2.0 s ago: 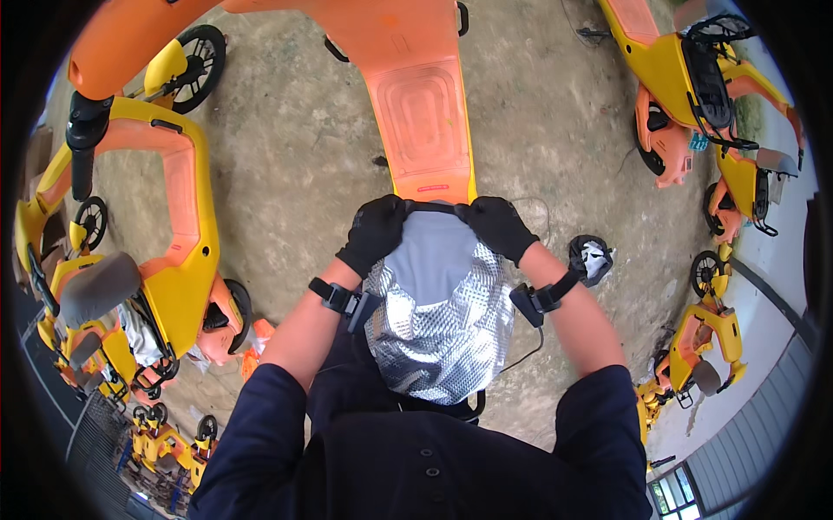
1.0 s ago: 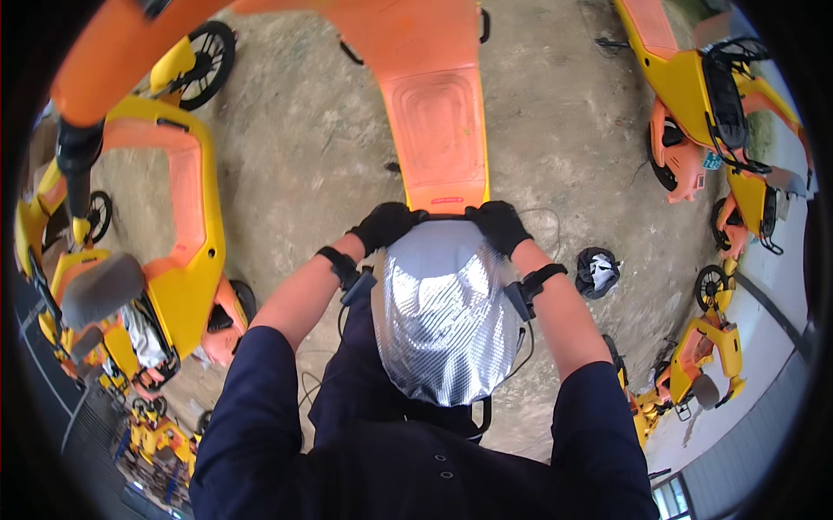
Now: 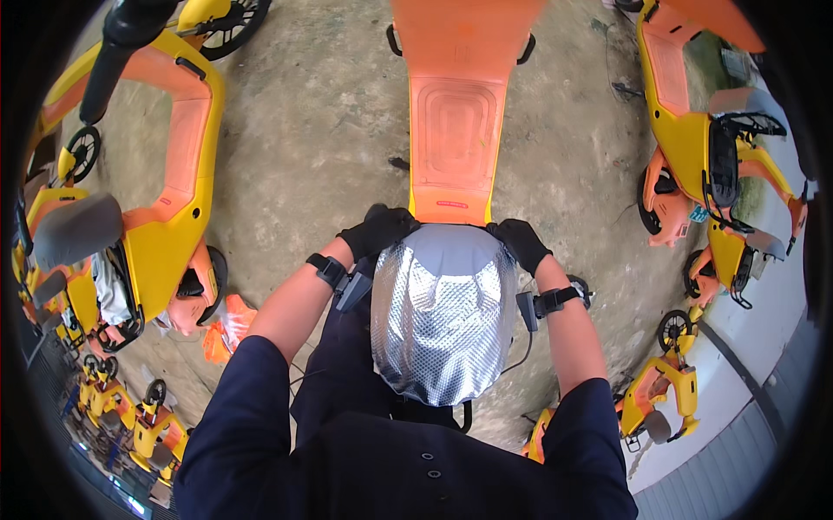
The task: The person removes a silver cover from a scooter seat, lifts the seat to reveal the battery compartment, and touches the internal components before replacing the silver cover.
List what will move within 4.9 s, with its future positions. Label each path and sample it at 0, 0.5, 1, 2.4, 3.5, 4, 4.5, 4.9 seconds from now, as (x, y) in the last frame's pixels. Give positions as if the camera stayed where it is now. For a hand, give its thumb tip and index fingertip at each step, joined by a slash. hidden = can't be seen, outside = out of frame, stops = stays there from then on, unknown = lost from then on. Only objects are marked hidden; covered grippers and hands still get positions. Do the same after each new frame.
left hand: (409, 225)/(401, 226) (420, 216)/(403, 229) (418, 220)/(402, 224) (391, 248)/(393, 250) (376, 262)/(373, 255) (379, 265)/(380, 260) (379, 241)/(386, 259) (377, 238)/(372, 252)
right hand: (482, 230)/(492, 236) (481, 222)/(488, 235) (480, 219)/(483, 230) (496, 238)/(500, 247) (503, 250)/(505, 252) (515, 254)/(515, 265) (507, 242)/(504, 257) (501, 244)/(501, 261)

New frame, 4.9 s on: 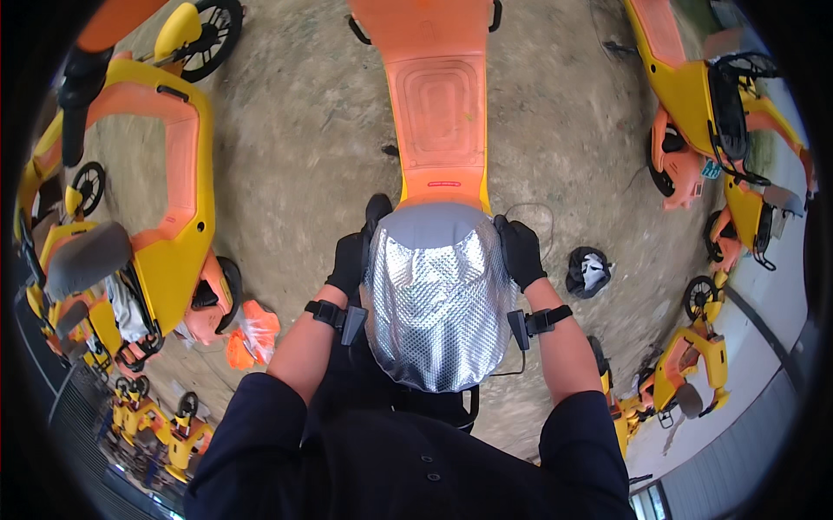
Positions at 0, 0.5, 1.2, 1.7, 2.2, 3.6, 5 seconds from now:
left hand: (371, 228)/(370, 242) (374, 219)/(377, 228) (381, 232)/(373, 233) (368, 235)/(377, 249) (363, 265)/(383, 253) (499, 242)/(502, 235) (488, 246)/(483, 241)
right hand: (498, 220)/(501, 238) (497, 215)/(498, 230) (487, 214)/(490, 225) (508, 234)/(509, 237) (524, 275)/(519, 279) (483, 293)/(494, 269) (493, 259)/(484, 260)

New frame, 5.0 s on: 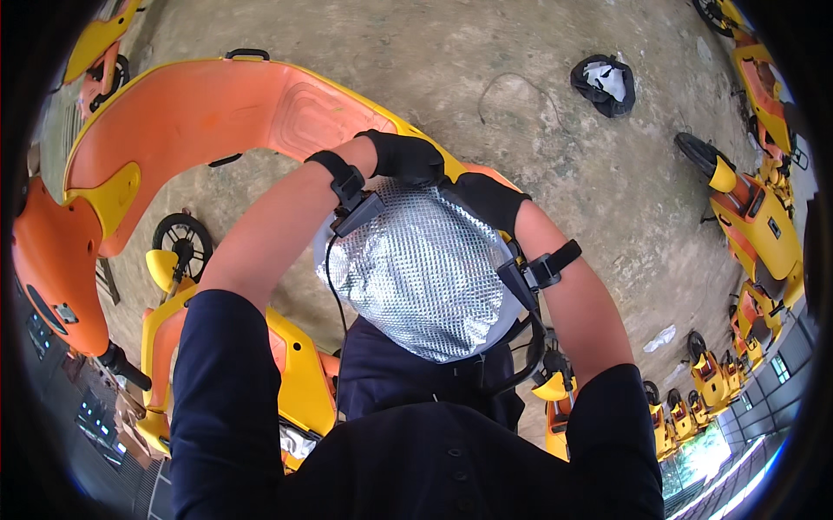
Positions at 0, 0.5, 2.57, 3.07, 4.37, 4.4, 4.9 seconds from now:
silver and grey seat cover: (419, 270) (427, 273) (447, 246) (441, 264) (440, 251) (443, 251) (435, 257)
left hand: (439, 180)/(439, 178) (448, 182)/(445, 178) (399, 268)/(406, 259) (402, 258)/(407, 246) (384, 249)/(370, 242) (377, 243)/(361, 235) (371, 224)/(342, 203)
right hand: (447, 188)/(455, 192) (453, 190)/(460, 195) (446, 143)/(443, 120) (376, 269)/(377, 259) (412, 140)/(426, 130) (426, 137)/(442, 138) (425, 155)/(447, 155)

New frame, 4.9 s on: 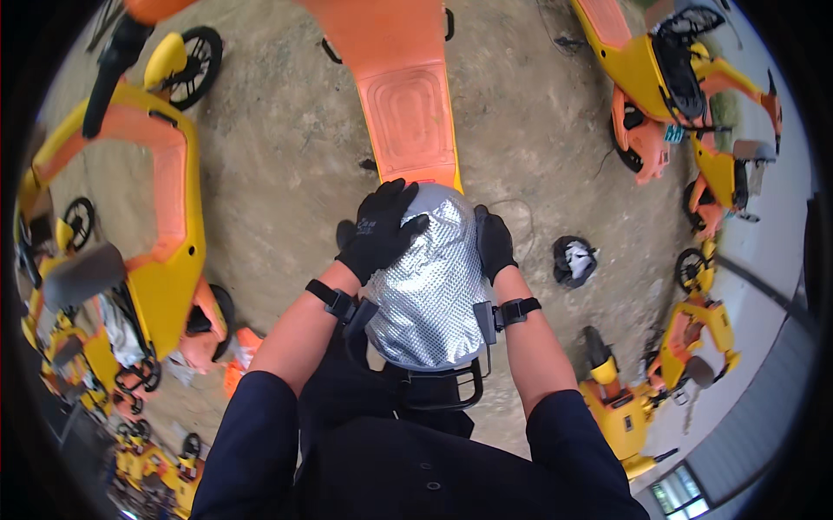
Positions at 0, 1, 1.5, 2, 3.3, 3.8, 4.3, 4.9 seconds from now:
silver and grey seat cover: (427, 279) (439, 277) (407, 277) (322, 164) (309, 170) (310, 115) (314, 104) (324, 21)
hinged scooter seat: hidden (472, 253) (504, 248) (383, 208) (404, 194) stops
left hand: (419, 221)/(411, 186) (416, 217)/(423, 191) (349, 208)/(353, 181) (290, 240)/(298, 215) (348, 226)/(354, 226) (312, 285)/(315, 287) (314, 255)/(314, 260) (330, 230)/(333, 215)
right hand: (475, 209)/(477, 220) (482, 262)/(478, 271) (486, 245)/(475, 241) (462, 226)/(459, 213) (434, 215)/(438, 208) (350, 214)/(338, 219) (333, 198)/(322, 198) (340, 200)/(334, 204)

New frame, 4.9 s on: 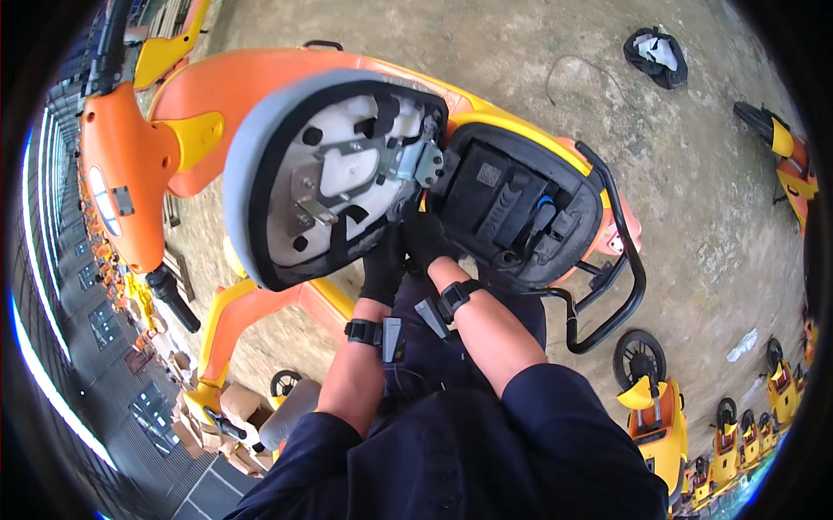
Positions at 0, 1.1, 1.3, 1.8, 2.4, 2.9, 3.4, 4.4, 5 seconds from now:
silver and grey seat cover: (260, 143) (319, 195) (311, 181) (292, 123) (496, 190) (498, 188) (539, 178) (540, 214) (553, 212)
hinged scooter seat: (338, 177) (338, 177) (338, 177) (347, 182) (497, 201) (501, 196) hidden hidden hidden
left hand: (410, 241)/(403, 229) (420, 234)/(425, 224) (392, 281)/(389, 263) (271, 199)/(228, 160) (571, 306)/(571, 266) (546, 253)/(546, 235) (414, 163)/(417, 162) (409, 174)/(415, 167) (423, 168)/(435, 168)
right hand: (400, 213)/(406, 219) (450, 127)/(452, 120) (486, 136)/(495, 125) (654, 317)/(636, 305) (721, 425)/(715, 428) (766, 266)/(765, 245) (451, 105)/(465, 84) (431, 158)/(430, 141) (442, 147)/(451, 143)

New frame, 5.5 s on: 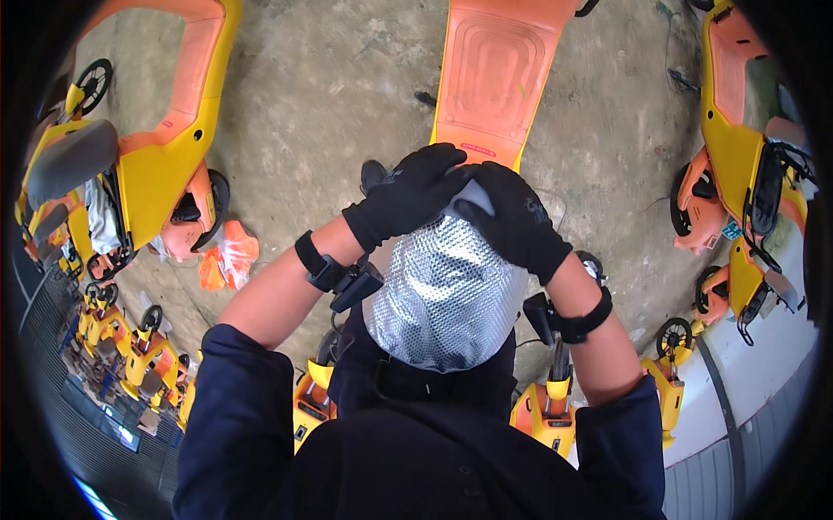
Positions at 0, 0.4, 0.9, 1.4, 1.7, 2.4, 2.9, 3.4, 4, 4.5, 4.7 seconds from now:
silver and grey seat cover: (445, 276) (446, 268) (448, 269) (448, 273) (449, 271) (446, 269) (448, 266) (454, 276) (522, 154) (535, 141) (539, 135)
hinged scooter seat: hidden hidden hidden hidden hidden hidden (449, 269) (456, 288) (487, 188) (499, 179) (500, 167)
left hand: (459, 180)/(457, 159) (411, 182)/(418, 172) (446, 195)/(445, 165) (438, 186)/(446, 162) (452, 163)/(453, 168) (422, 159)/(425, 145) (401, 239)/(394, 222) (326, 237)/(362, 227) (488, 206)/(570, 142) (470, 166)/(545, 100) (471, 160)/(546, 90)
right hand: (470, 202)/(479, 174) (523, 200)/(524, 202) (511, 210)/(523, 188) (503, 209)/(506, 189) (501, 180)/(502, 171) (486, 197)/(494, 165) (511, 204)/(527, 169) (577, 321)/(594, 271) (593, 204)/(640, 171) (581, 227)/(611, 198) (578, 218)/(607, 186)

